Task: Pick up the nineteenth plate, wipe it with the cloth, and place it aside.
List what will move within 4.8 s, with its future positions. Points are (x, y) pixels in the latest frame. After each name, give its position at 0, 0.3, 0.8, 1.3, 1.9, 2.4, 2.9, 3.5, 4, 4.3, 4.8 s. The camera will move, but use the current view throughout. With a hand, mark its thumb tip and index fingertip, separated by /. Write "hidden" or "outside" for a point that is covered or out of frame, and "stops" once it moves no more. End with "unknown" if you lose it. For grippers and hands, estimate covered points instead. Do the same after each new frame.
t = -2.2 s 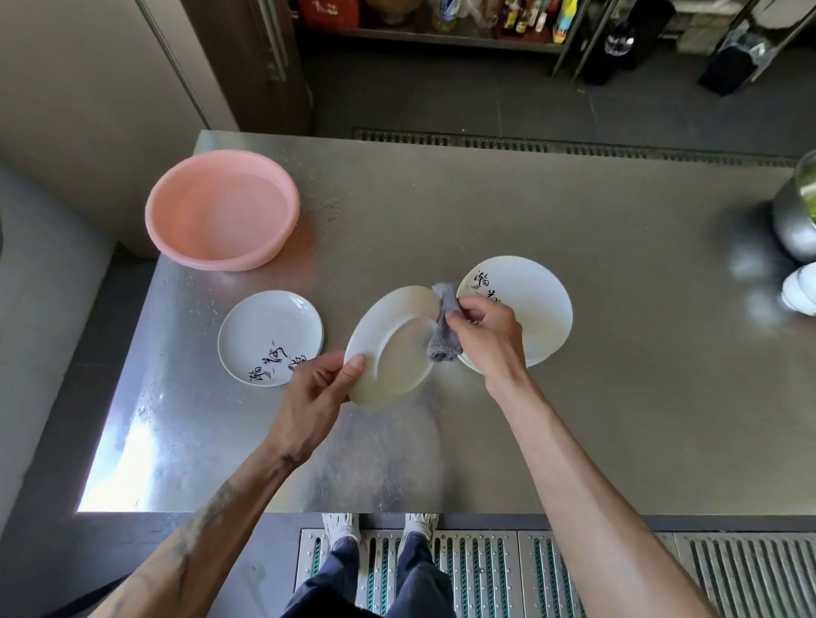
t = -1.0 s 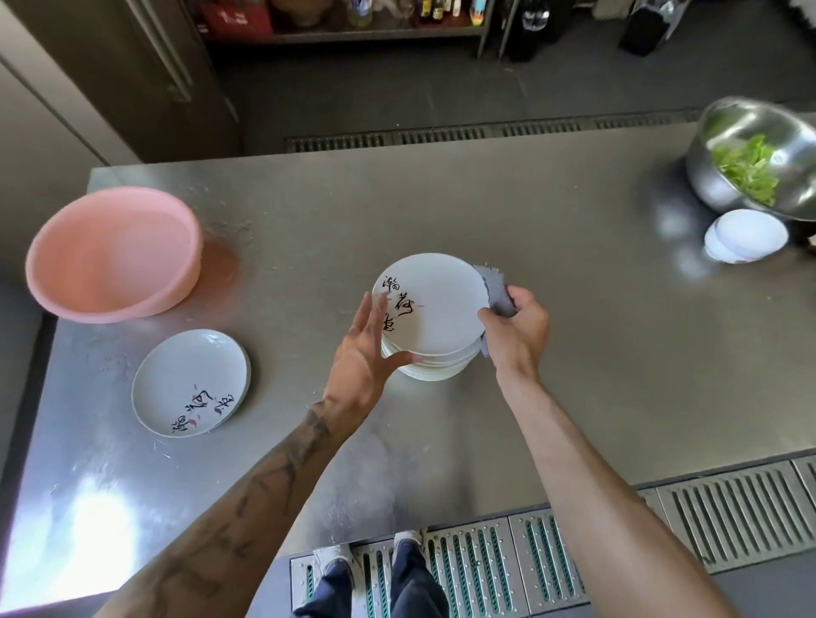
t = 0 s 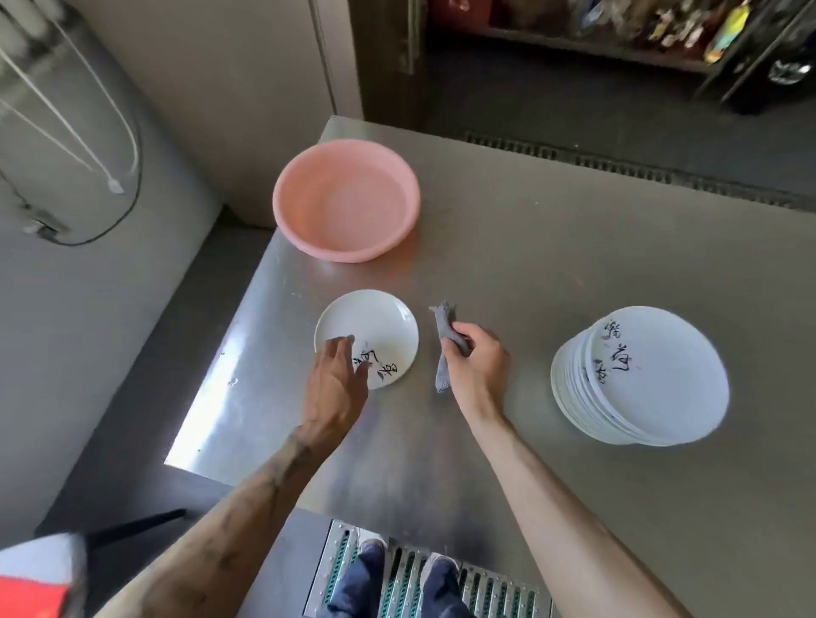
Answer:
grey cloth: (446, 342) (411, 339) (396, 330) (442, 350) (499, 407) (449, 391) (494, 378) (443, 420) (442, 423) (504, 382) (467, 433)
white plate with calligraphy: (366, 338) (362, 338) (381, 338) (408, 357) (471, 425) (479, 422) (477, 419) (481, 417) stops
left hand: (363, 366)/(350, 341) (333, 358)/(319, 338) (321, 358)/(327, 329) (360, 366)/(362, 351) (455, 444)/(430, 384) (460, 471)/(429, 388) (469, 468)/(429, 383) (462, 466)/(430, 390) (467, 471)/(432, 388) stops
right hand: (452, 345)/(445, 334) (417, 346)/(410, 340) (400, 334)/(395, 322) (447, 354)/(444, 340) (495, 415)/(493, 408) (447, 413)/(442, 401) (500, 409)/(494, 391) (453, 445)/(442, 436) (452, 453)/(440, 435) (518, 416)/(508, 396) (477, 461)/(466, 446)

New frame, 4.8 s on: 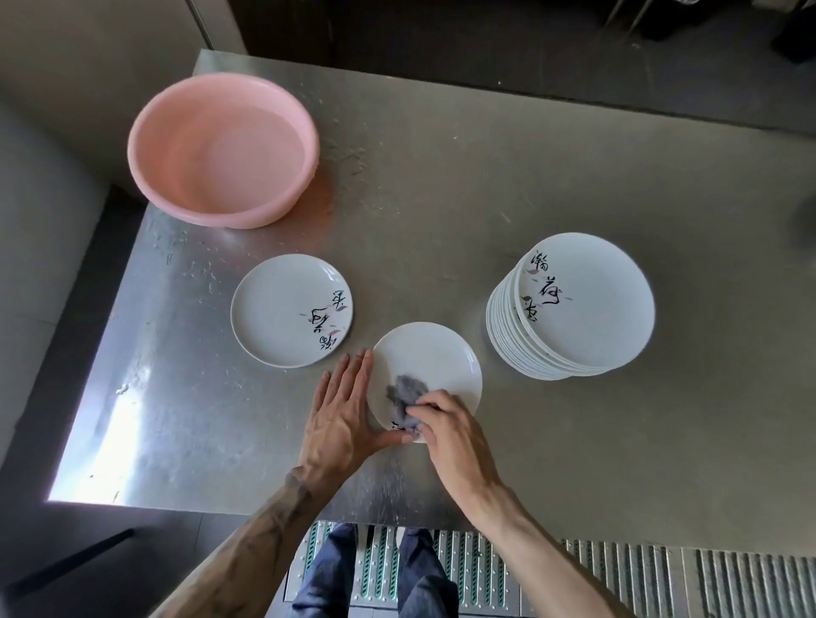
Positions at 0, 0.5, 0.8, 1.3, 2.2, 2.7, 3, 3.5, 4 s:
grey cloth: (407, 398) (388, 401) (441, 388) (444, 349) (446, 348) (457, 431) (474, 424) (492, 342) (444, 307)
white plate with calligraphy: (423, 381) (421, 380) (423, 382) (424, 384) (426, 386) (432, 386) (433, 386) (448, 381) (479, 388)
left hand: (417, 437)/(364, 354) (411, 437)/(363, 353) (416, 436)/(365, 353) (415, 438)/(367, 350) (415, 439)/(370, 349) (420, 451)/(402, 374) (399, 429)/(422, 394) (420, 376)/(403, 414) (441, 367)/(454, 408)
right hand: (421, 425)/(408, 411) (403, 425)/(393, 409) (452, 414)/(442, 397) (475, 374)/(455, 359) (471, 369)/(456, 355) (460, 438)/(455, 419) (478, 429)/(476, 416) (497, 360)/(496, 338) (475, 361)/(454, 320)

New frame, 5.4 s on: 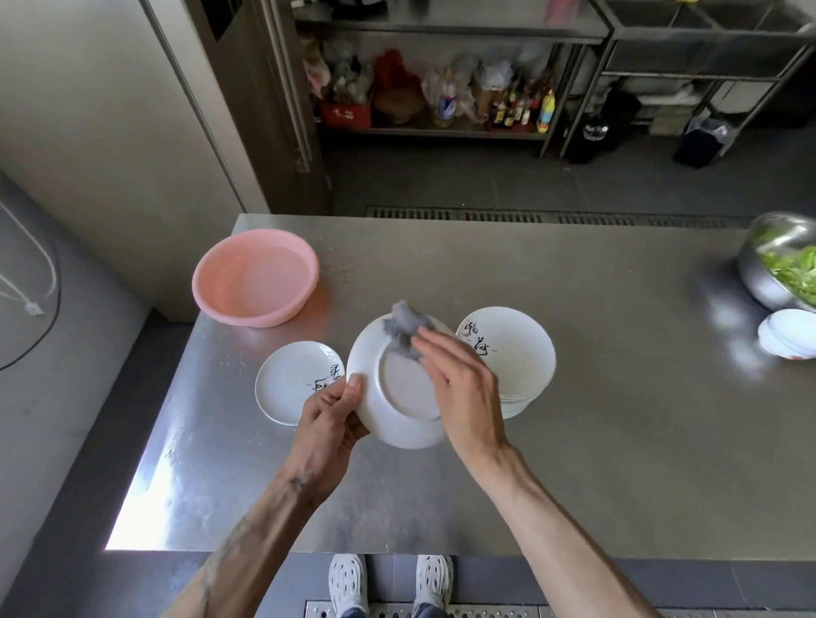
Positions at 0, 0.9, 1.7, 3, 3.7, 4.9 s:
grey cloth: (405, 327) (425, 325) (397, 347) (405, 345) (444, 363) (512, 311)
white plate with calligraphy: (405, 381) (393, 374) (389, 360) (372, 341) (394, 362) (473, 328)
left hand: (361, 377)/(388, 382) (343, 377)/(371, 377) (344, 363)/(369, 361) (327, 351)/(352, 340) (349, 364)/(375, 365) (451, 340)/(442, 355)
right hand: (430, 360)/(421, 335) (443, 342)/(435, 324) (410, 379)/(401, 357) (416, 376)/(412, 354) (453, 367)/(442, 354) (509, 296)/(519, 314)

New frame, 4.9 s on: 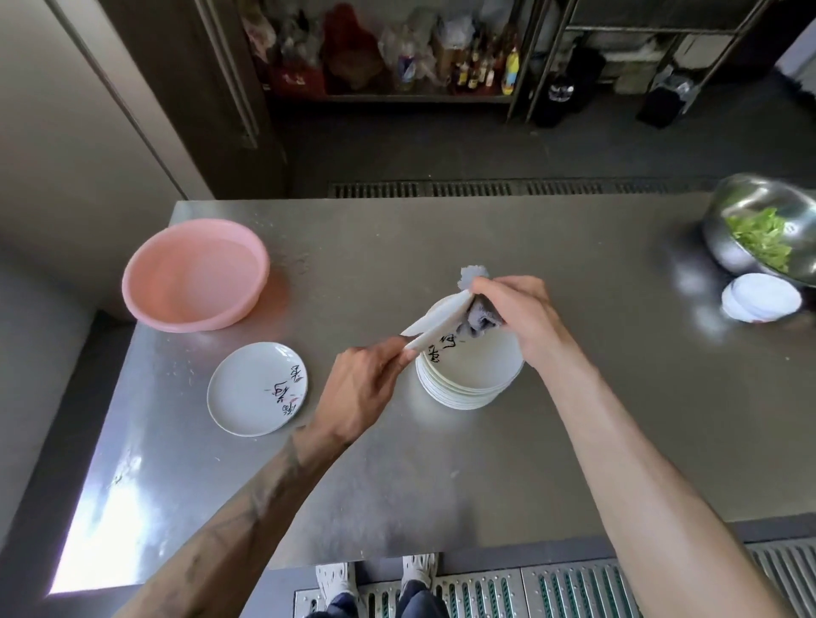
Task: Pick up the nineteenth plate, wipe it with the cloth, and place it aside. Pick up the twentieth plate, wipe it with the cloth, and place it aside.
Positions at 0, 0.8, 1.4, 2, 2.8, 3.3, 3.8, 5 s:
grey cloth: (477, 306) (532, 337) (490, 342) (301, 362) (299, 368) (378, 404) (375, 395) (361, 388)
white plate with calligraphy: (437, 324) (469, 334) (478, 341) stops
white plate with calligraphy: (258, 389) (258, 389) (258, 389) (258, 389) (255, 391) (332, 418) (355, 431) (356, 429)
left hand: (411, 345)/(404, 359) (452, 375)/(437, 328) (446, 381)/(423, 337) (229, 411)/(212, 392) (218, 411)/(209, 398) (303, 434)/(290, 415) (355, 475)/(312, 417) (358, 473)/(310, 416)
right hand: (473, 289)/(485, 308) (521, 351)/(529, 345) (493, 345)/(493, 328) (304, 358)/(299, 363) (302, 367)/(297, 363) (379, 401)/(377, 395) (375, 411)/(370, 401) (366, 409)/(362, 395)

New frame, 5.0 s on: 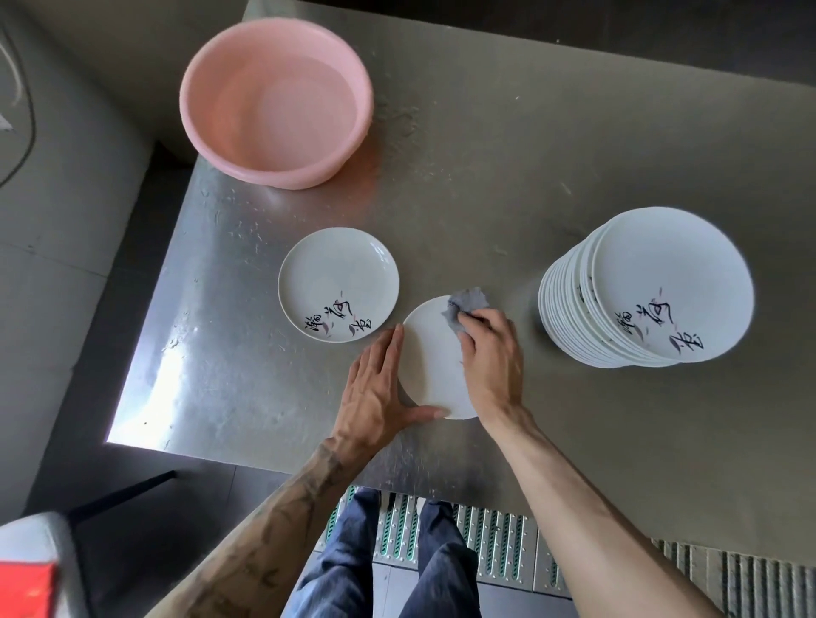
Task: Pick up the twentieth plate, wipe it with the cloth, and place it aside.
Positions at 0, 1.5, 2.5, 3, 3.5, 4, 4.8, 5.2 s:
grey cloth: (465, 308) (480, 313) (440, 379) (487, 343) (500, 344) (448, 383) (520, 378) (524, 315)
white plate with calligraphy: (451, 357) (453, 355) (459, 359) (458, 358) (460, 356) (461, 355) (465, 341) (485, 343)
left hand: (449, 412)/(395, 327) (449, 411)/(395, 329) (448, 415)/(397, 330) (446, 415)/(399, 329) (450, 413)/(399, 328) (453, 414)/(398, 336) (429, 390)/(459, 367) (470, 354)/(452, 387)
right hand: (468, 336)/(463, 316) (486, 347)/(479, 329) (462, 415)/(444, 391) (510, 386)/(493, 363) (514, 377)/(506, 360) (452, 406)/(443, 392) (528, 383)/(531, 365) (534, 326)/(537, 304)

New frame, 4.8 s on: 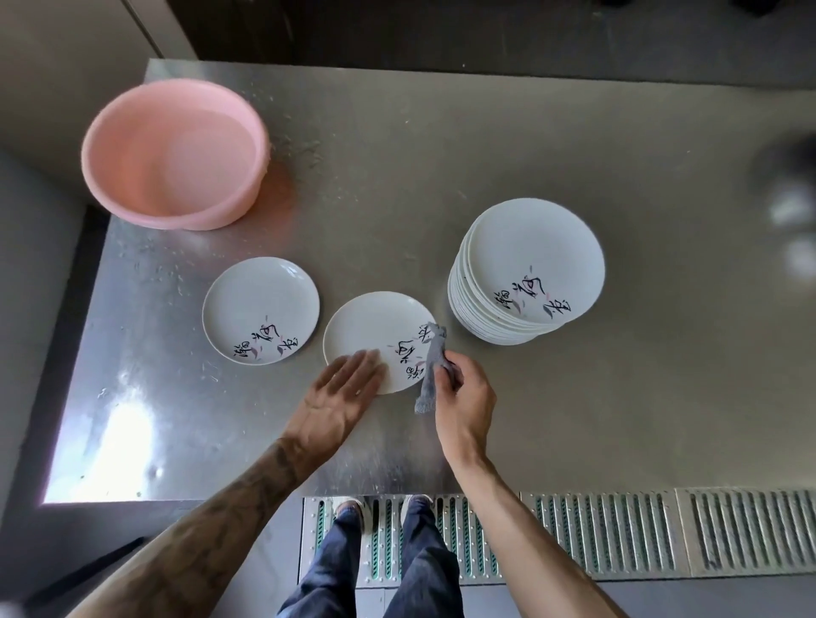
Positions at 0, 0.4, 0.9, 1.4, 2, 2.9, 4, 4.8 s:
grey cloth: (433, 366) (408, 306) (384, 272) (436, 277) (354, 279) (417, 268) (365, 318) (405, 281)
white plate with calligraphy: (380, 342) (379, 336) (375, 351) (378, 342) (376, 324) (370, 325) (342, 287) (337, 295)
left hand: (350, 391)/(378, 365) (364, 348)/(351, 379) (334, 344)/(342, 382) (314, 337)/(343, 356) (304, 329)/(343, 330) (299, 329)/(340, 329) (272, 313)/(313, 301) (271, 321)/(303, 302)
right hand: (440, 368)/(441, 353) (418, 314)/(416, 295) (413, 292)/(397, 267) (455, 288)/(439, 260) (392, 329)/(371, 292) (436, 308)/(424, 270) (388, 372)/(372, 332) (424, 322)/(415, 285)

